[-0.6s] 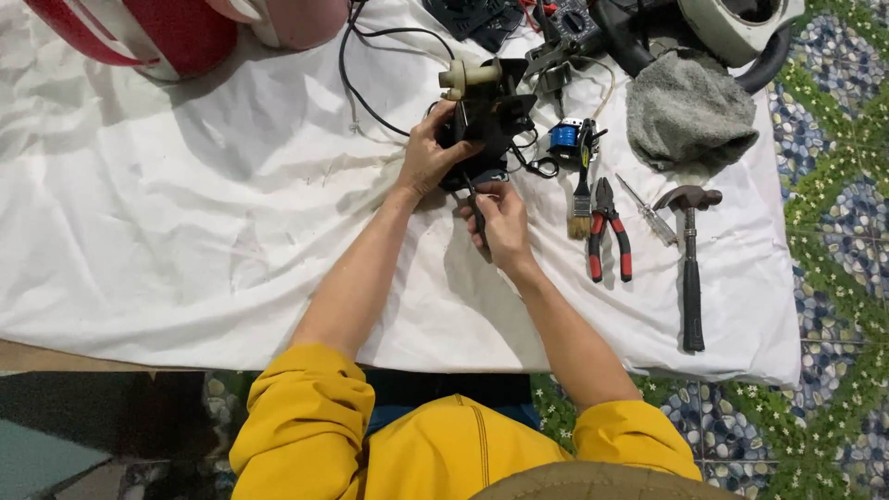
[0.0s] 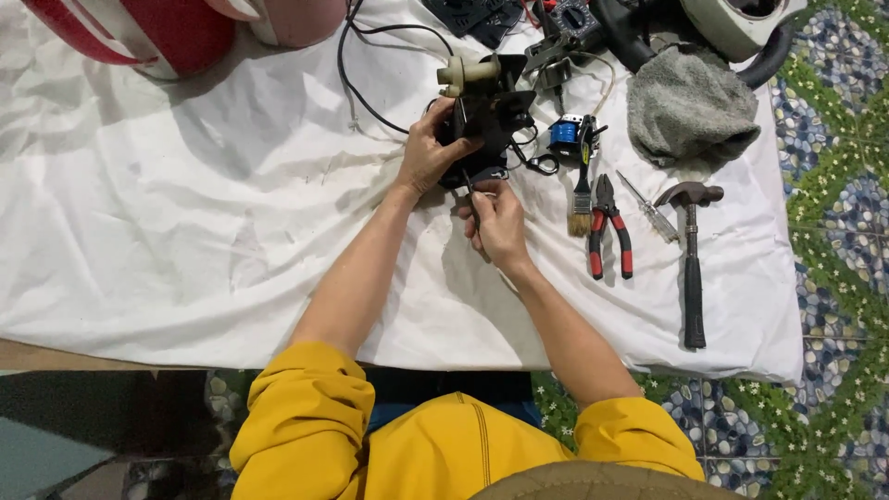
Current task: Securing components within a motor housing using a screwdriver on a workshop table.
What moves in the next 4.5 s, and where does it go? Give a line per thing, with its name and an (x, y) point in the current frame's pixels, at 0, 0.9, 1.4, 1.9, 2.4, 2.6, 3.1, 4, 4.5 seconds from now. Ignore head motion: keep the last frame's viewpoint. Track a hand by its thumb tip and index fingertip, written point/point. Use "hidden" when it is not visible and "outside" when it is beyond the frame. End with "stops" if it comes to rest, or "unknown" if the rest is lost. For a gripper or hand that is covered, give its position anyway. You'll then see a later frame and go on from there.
black motor housing assembly: (481, 122) (481, 121) (482, 121) (471, 101) (480, 106) stops
black-handled screwdriver: (474, 207) (477, 197) (476, 199) (521, 184) (512, 183) (512, 184) (510, 183) (503, 187) (500, 184)
left hand: (482, 138)/(468, 106) (483, 139)/(468, 107) (484, 139)/(469, 107) (464, 114)/(460, 88) (475, 118)/(469, 93) (475, 118)/(469, 92) (474, 117)/(469, 90) (476, 121)/(469, 93) (477, 127)/(470, 96)
right hand: (478, 193)/(475, 188) (466, 205)/(483, 185) (460, 208)/(476, 188) (515, 183)/(518, 175) (509, 189)/(511, 176) (510, 187)/(511, 175) (509, 187)/(511, 176) (493, 193)/(509, 182) (489, 184)/(508, 179)

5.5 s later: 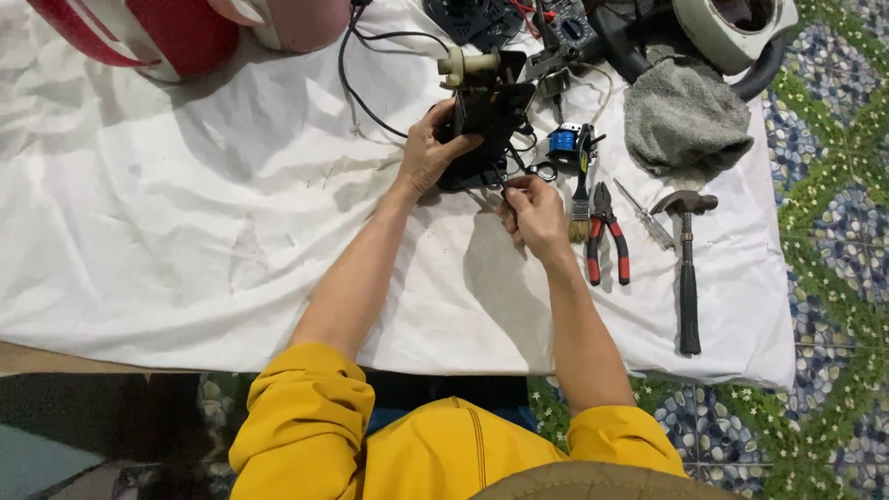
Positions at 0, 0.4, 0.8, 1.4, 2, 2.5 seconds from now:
black-handled screwdriver: (507, 200) (510, 206) (508, 215) (483, 194) stops
right hand: (513, 192)/(510, 185) (515, 179)/(507, 183) (504, 190)/(501, 190) (478, 201)/(488, 191) stops

